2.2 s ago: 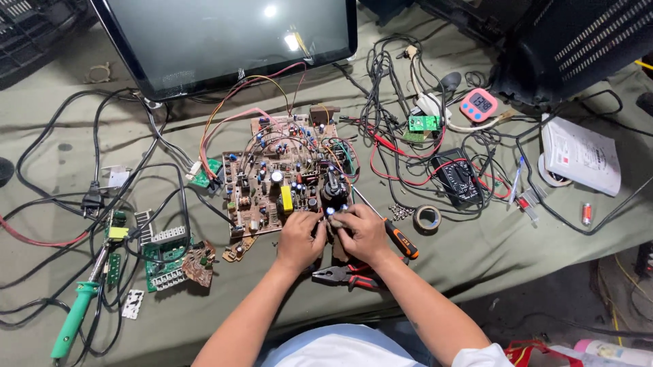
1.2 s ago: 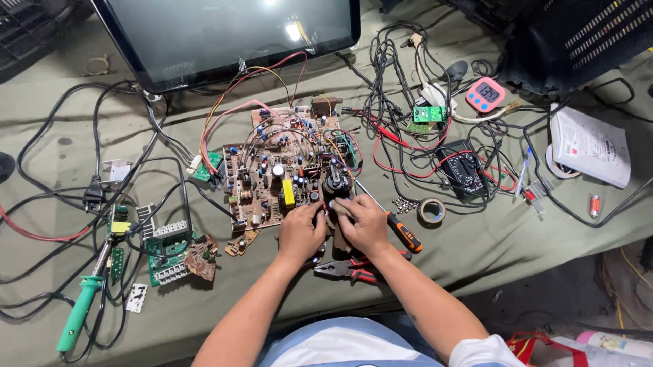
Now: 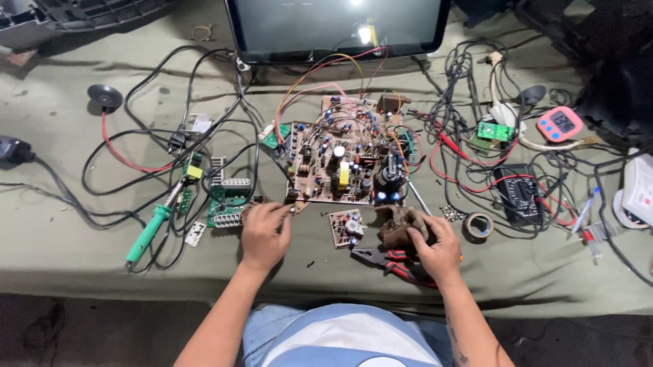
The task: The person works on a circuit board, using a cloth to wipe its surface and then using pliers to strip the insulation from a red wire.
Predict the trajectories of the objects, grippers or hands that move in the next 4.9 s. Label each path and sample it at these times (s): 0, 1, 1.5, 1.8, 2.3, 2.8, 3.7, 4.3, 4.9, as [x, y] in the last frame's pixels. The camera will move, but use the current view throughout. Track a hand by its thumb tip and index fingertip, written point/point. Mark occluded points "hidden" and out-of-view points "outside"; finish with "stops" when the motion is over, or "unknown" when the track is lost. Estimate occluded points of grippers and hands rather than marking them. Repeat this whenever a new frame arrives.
brown cloth: [402, 227] [400, 230] [439, 223] [436, 220] [446, 221] stops
small brown circuit board with white socket: [347, 228] [347, 228] [350, 225] [333, 225] [304, 238] stops
left hand: [286, 215]/[289, 209] [309, 210]/[311, 194] [352, 243]/[349, 214] [337, 239]/[335, 218] [300, 255]/[304, 238] [198, 235]/[204, 227] [206, 215]/[195, 199] [189, 167]/[186, 148] [102, 148]/[105, 144]
right hand: [408, 228]/[418, 214] [411, 225]/[418, 215] [445, 223]/[463, 208] [432, 226]/[445, 214] [406, 244]/[411, 228] [382, 262]/[388, 242] stops

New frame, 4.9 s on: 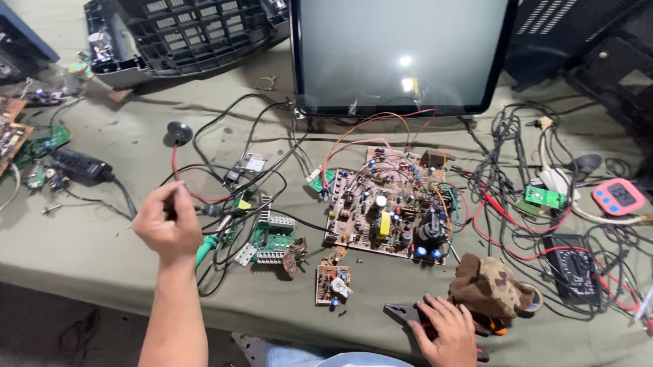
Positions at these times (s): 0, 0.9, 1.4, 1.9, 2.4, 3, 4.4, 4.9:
red wire with black suction cap: [179, 180] [179, 180] [179, 180] [179, 180] [179, 180] [179, 180] [183, 183] [166, 174]
bunch of pink ribbon cable and colored wires: [350, 143] [354, 142] [357, 145] [393, 155] [392, 185] [412, 197] [391, 208] [391, 208]
left hand: [177, 189]/[180, 185] [406, 184]/[399, 146] [409, 160]/[398, 163] [449, 209]/[435, 182] [479, 246]/[467, 210] [440, 252]/[458, 224] [233, 202]/[236, 197] [225, 216]/[227, 213]

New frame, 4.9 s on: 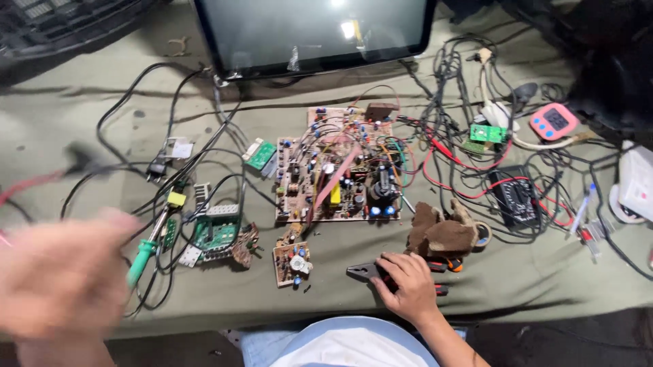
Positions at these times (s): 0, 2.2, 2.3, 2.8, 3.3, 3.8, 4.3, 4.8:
red wire with black suction cap: [20, 188] [256, 304] [244, 308] [389, 245] [295, 175] [301, 205] [227, 270] [167, 321]
left hand: [116, 227]/[120, 223] [347, 342]/[336, 342] [339, 335]/[346, 331] [377, 252]/[385, 247] [386, 186]/[384, 190] [405, 213]/[388, 217] [150, 340]/[180, 319] outside
right hand: [374, 277]/[378, 260] [370, 348]/[373, 332] [377, 340]/[376, 332] [396, 273]/[395, 286] [401, 278]/[398, 285] [402, 281]/[398, 287] [392, 287]/[397, 270] [398, 294]/[404, 278]

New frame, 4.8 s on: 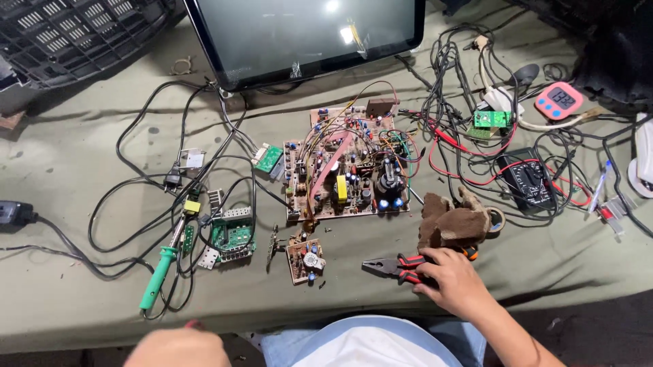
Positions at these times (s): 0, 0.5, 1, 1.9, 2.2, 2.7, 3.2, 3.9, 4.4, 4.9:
red and black pliers: [403, 268] [405, 280] [388, 255] [395, 261] [396, 268] [384, 275] [386, 277] [385, 277] [389, 291] [407, 279]
red wire with black suction cap: [192, 324] [334, 239] [356, 255] [365, 262] [363, 259] [361, 260] [353, 268] [357, 263] [370, 269] [352, 259]
left hand: outside [331, 250]/[344, 233] [361, 268]/[367, 239] [364, 277]/[371, 260] [358, 269]/[365, 250] [357, 269]/[364, 253] [364, 268]/[366, 261] [362, 265]/[365, 258] [376, 273]/[376, 270] [348, 263]/[358, 254]
right hand: [415, 289]/[419, 272] [414, 312]/[407, 305] [404, 286]/[381, 250] [393, 265]/[389, 261] [377, 286]/[366, 275] [377, 299]/[367, 290] [382, 307]/[376, 306] [376, 304]/[385, 283] [373, 313]/[374, 307] [400, 305]/[387, 263]

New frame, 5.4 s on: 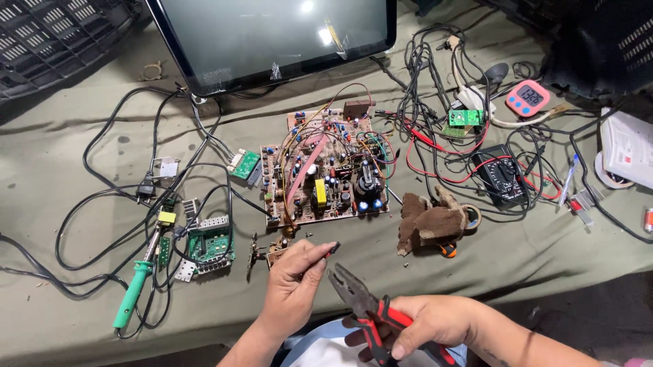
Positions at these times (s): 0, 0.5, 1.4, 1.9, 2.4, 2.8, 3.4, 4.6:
red and black pliers: [373, 313] [377, 304] [374, 309] [382, 306] [384, 249] [367, 247] [371, 268] [390, 256]
red wire with black suction cap: [328, 255] [331, 256] [332, 262] [324, 265] [332, 253] [334, 263] [331, 261] [258, 359]
left hand: [323, 260]/[334, 246] [325, 263]/[337, 249] [329, 266]/[339, 259] [323, 269]/[330, 264] [329, 264]/[339, 245] [338, 271]/[346, 274] [327, 267]/[330, 270] [325, 272]/[327, 282]
right hand: [398, 355]/[354, 332] [397, 349]/[351, 322] [387, 352]/[350, 330] [383, 340]/[364, 327] [399, 278]/[384, 219] [384, 265]/[374, 219] [376, 298]/[355, 236] [419, 240]/[379, 227]

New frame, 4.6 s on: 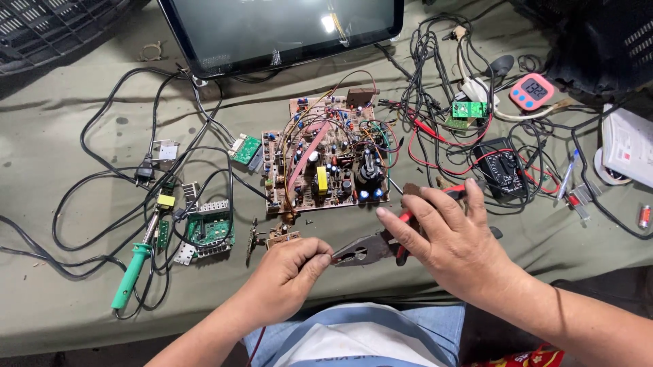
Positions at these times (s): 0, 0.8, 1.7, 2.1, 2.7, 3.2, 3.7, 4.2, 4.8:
red and black pliers: [393, 243] [399, 243] [398, 242] [401, 240] [402, 235] [403, 240] [408, 297] [411, 306] [413, 347]
red wire with black suction cap: [259, 339] [278, 338] [260, 341] [261, 340] [263, 344] [264, 349] [199, 308] [336, 322] [331, 362]
left hand: [328, 256]/[329, 266] [328, 262]/[335, 273] [324, 263]/[330, 272] [323, 259]/[331, 269] [329, 262]/[337, 267] [332, 265]/[339, 272] [327, 312]/[334, 297] [329, 326]/[331, 323] outside/[320, 363]
right hand: [423, 228]/[384, 213] [428, 228]/[383, 220] [431, 230]/[384, 217] [447, 236]/[390, 213] [434, 230]/[389, 210] [428, 230]/[387, 215] [450, 303]/[392, 282] [451, 300]/[392, 278] [442, 358]/[394, 319]

